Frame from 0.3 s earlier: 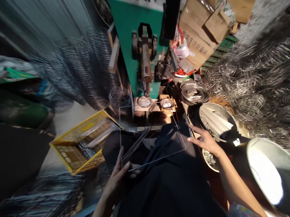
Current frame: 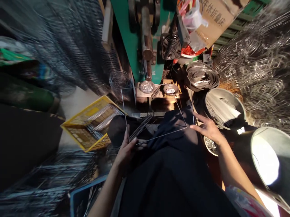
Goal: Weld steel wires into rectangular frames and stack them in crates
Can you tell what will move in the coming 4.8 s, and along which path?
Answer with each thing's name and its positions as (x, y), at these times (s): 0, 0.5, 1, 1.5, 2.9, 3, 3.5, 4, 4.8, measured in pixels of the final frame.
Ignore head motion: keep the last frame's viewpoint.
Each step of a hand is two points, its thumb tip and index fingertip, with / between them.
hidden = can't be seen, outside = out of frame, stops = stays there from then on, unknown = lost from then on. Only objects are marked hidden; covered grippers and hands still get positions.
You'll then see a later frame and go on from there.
rectangular steel wire frame: (153, 115) (160, 112) (159, 122) (174, 113) (162, 117) (162, 117) (164, 117) (159, 115) (158, 109)
thin flat metal strip: (193, 112) (186, 102) (186, 102) (176, 102) (175, 110) (174, 111) (151, 114) (159, 115) (158, 109)
left hand: (138, 140)/(128, 128) (140, 137)/(133, 127) (132, 117)/(139, 115) (155, 125)/(157, 127) (143, 139)/(136, 128) (141, 140)/(136, 128) (141, 142)/(136, 129) (134, 146)/(128, 131) (133, 143)/(126, 128)
right hand: (191, 125)/(192, 112) (186, 126)/(187, 112) (180, 121)/(183, 108) (167, 119)/(171, 109) (175, 129)/(173, 116) (175, 129)/(173, 117) (160, 142)/(153, 128) (166, 141)/(159, 127) (167, 136)/(159, 123)

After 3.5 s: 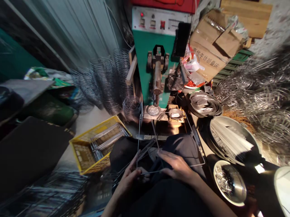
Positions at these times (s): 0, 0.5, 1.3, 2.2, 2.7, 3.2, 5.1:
rectangular steel wire frame: (169, 142) (164, 140) (163, 133) (154, 91) (152, 90) (153, 91) hidden
thin flat metal strip: (156, 137) (164, 140) (163, 133) (153, 88) (151, 87) (151, 89) hidden
left hand: (143, 168)/(139, 152) (136, 172)/(132, 154) (135, 168)/(131, 151) (135, 108)/(132, 99) (133, 107)/(130, 99) (133, 109)/(130, 100) unknown
right hand: (162, 171)/(157, 153) (170, 171)/(163, 152) (171, 165)/(163, 148) (160, 105)/(160, 98) (158, 104)/(158, 98) (165, 100)/(168, 94) (227, 165)/(226, 169)

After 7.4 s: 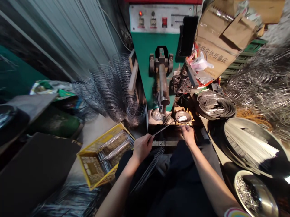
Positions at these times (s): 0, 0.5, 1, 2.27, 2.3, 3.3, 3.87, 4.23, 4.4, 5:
rectangular steel wire frame: (162, 129) (161, 127) (161, 123) (158, 120) (158, 120) (162, 122) (99, 155) (76, 163) (87, 159) hidden
small metal pin: (170, 130) (166, 125) (165, 124) (163, 118) (163, 119) hidden hidden hidden hidden hidden
left hand: (153, 136)/(152, 141) (152, 137)/(153, 140) (152, 135)/(153, 139) (150, 129)/(151, 133) (150, 129)/(151, 133) (154, 122)/(154, 128) (92, 158)/(95, 159) (80, 162)/(85, 162) (95, 159)/(94, 159) (133, 194)/(130, 201)

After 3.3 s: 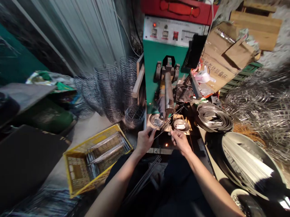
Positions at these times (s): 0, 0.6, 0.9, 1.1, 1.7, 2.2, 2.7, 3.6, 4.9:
rectangular steel wire frame: (163, 130) (92, 158) (63, 164) (75, 160) hidden hidden hidden hidden hidden
rectangular steel wire frame: hidden hidden hidden hidden hidden (145, 163) (168, 141) (183, 164) (179, 164)
thin flat metal strip: hidden hidden hidden hidden hidden hidden hidden (239, 162) (216, 147)
left hand: (155, 129)/(154, 135) (84, 161)/(86, 163) (67, 163)/(72, 164) (84, 161)/(83, 162) (123, 209)/outside (137, 157)/(134, 161) (158, 146)/(154, 148) (152, 172)/(149, 169) (152, 143)/(151, 147)
right hand: (171, 132)/(169, 137) (156, 184)/(157, 187) (157, 184)/(158, 188) (159, 184)/(160, 187) (171, 171)/(169, 169) (196, 168)/(193, 164) (242, 181)/(243, 181) (241, 172)/(244, 173) (224, 168)/(222, 168)

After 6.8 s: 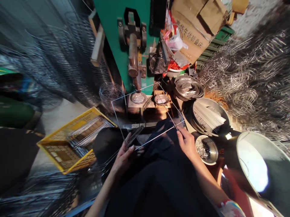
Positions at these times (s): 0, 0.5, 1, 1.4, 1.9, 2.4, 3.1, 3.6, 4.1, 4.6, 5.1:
rectangular steel wire frame: (147, 115) (144, 116) (145, 118) (149, 118) (147, 123) (145, 124) (145, 121) (144, 120) (136, 83) (130, 74) (128, 74)
thin flat metal strip: (172, 121) (170, 119) (152, 125) (148, 125) (147, 123) (146, 124) (146, 122) (145, 119) (136, 85) (130, 74) (128, 72)
left hand: (135, 147)/(129, 135) (134, 147)/(128, 135) (137, 146)/(130, 134) (132, 149)/(128, 137) (125, 156)/(123, 141) (122, 159)/(122, 142) (121, 156)/(121, 139) (122, 152)/(119, 137) (116, 105)/(111, 96) (110, 93)/(105, 85) (109, 92)/(104, 85)
right hand: (179, 133)/(175, 126) (177, 134)/(173, 128) (166, 143)/(161, 137) (167, 152)/(160, 142) (158, 150)/(148, 134) (157, 151)/(147, 135) (156, 149)/(146, 131) (155, 145)/(146, 130) (143, 103)/(142, 92) (140, 92)/(138, 82) (139, 89)/(138, 83)

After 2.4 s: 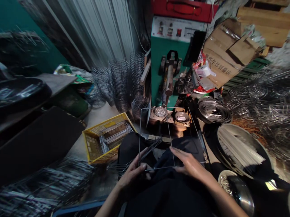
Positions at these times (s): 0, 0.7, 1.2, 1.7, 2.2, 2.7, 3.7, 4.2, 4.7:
rectangular steel wire frame: (170, 137) (170, 134) (169, 133) (168, 100) (164, 93) (162, 92) (163, 148) (169, 136) (176, 123)
thin flat metal strip: (170, 137) (171, 135) (170, 133) (167, 101) (163, 92) (162, 91) (163, 145) hidden hidden
left hand: (147, 164)/(147, 148) (147, 161)/(146, 145) (148, 157)/(145, 143) (149, 115)/(145, 107) (147, 105)/(143, 98) (145, 104)/(142, 98) unknown
right hand: (176, 169)/(170, 147) (176, 165)/(170, 144) (175, 161)/(170, 143) (170, 117)/(170, 108) (168, 107)/(168, 100) (168, 105)/(168, 100) (187, 165)/(191, 169) (230, 168)/(231, 172) (235, 178)/(234, 182)

